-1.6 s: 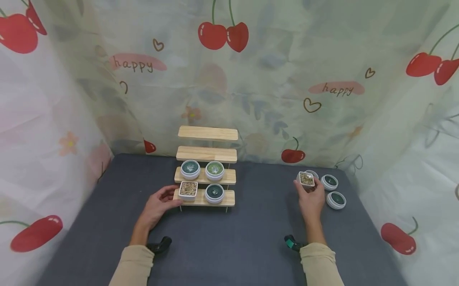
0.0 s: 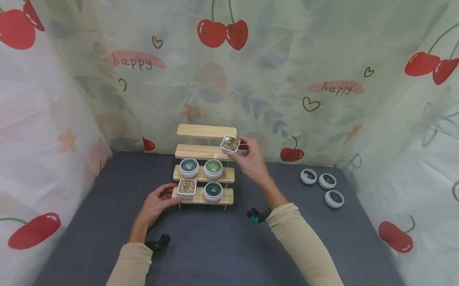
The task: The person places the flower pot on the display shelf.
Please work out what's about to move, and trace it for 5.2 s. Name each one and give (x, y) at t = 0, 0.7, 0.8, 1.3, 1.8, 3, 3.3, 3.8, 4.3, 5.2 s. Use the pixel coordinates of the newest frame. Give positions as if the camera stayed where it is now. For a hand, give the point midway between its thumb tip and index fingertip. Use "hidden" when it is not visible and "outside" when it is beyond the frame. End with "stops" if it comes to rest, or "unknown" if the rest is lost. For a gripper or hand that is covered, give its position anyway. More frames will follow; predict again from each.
square white flower pot with tan pebbles: (230, 145) (200, 143) (198, 143) (192, 145) stops
right hand: (233, 145) (205, 142) (203, 142) (197, 144) (197, 144) (231, 146) (248, 153) (275, 164) (299, 173) (332, 191)

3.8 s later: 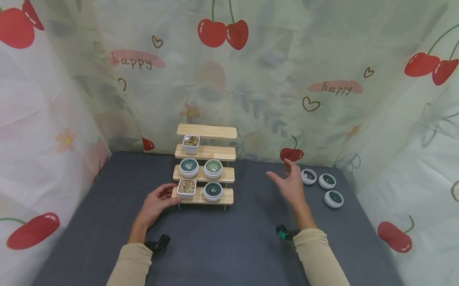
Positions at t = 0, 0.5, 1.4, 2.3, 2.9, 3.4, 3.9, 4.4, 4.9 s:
round white flower pot with dark green top: (334, 199) (334, 199) (334, 199) (334, 199) (333, 199) (333, 198) (323, 183) (301, 165) (277, 156)
right hand: (275, 164) (299, 173) (332, 191) (330, 198) (330, 198) (332, 197) (323, 182) (300, 164) (276, 154)

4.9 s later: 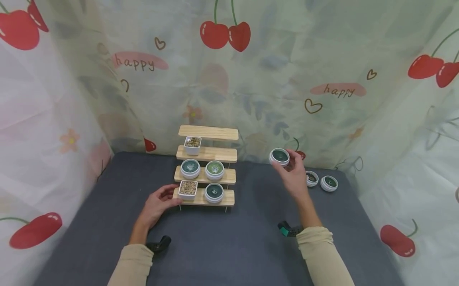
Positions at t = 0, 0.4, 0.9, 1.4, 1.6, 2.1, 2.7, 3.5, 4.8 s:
round white flower pot with dark green top: (279, 157) (265, 153) (246, 145) (229, 145) (225, 146) (219, 147) stops
right hand: (278, 156) (265, 153) (246, 146) (230, 145) (226, 145) (220, 147) (218, 149) (241, 147) (304, 169)

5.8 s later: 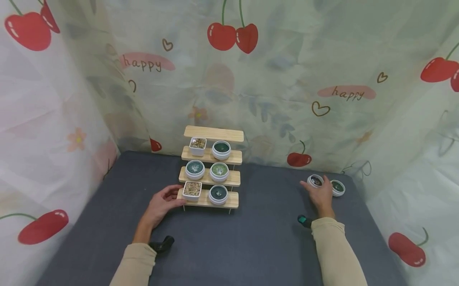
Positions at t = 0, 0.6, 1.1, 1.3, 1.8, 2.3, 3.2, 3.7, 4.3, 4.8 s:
round white flower pot with dark speckled top: (315, 182) (314, 183) (311, 178) (306, 176) (295, 164) (280, 151) (245, 128) (221, 123) (205, 120) (201, 122)
right hand: (311, 178) (310, 181) (307, 176) (302, 173) (291, 161) (278, 149) (244, 127) (221, 122) (206, 120) (202, 121)

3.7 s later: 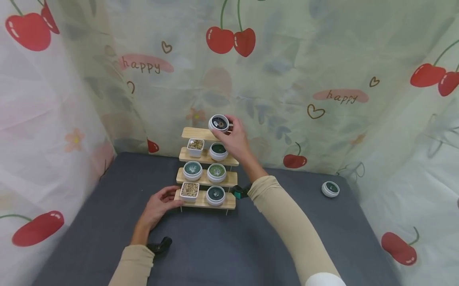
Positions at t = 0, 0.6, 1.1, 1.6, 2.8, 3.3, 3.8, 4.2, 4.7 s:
round white flower pot with dark speckled top: (219, 124) (202, 122) (199, 123) stops
right hand: (219, 124) (204, 121) (200, 123) (201, 124) (227, 130) (250, 139) (284, 155) (311, 167) (327, 178)

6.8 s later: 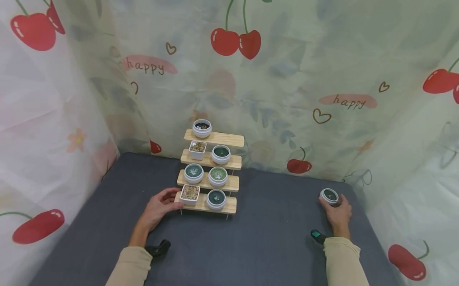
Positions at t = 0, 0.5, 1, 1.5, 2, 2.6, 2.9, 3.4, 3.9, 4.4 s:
round white flower pot with dark green top: (329, 196) (329, 195) (330, 194) (319, 178) (303, 159) (276, 142) (262, 134) (239, 129) (228, 129) (228, 131)
right hand: (328, 195) (327, 194) (329, 191) (317, 175) (301, 156) (277, 141) (263, 134) (241, 129) (230, 129) (229, 131)

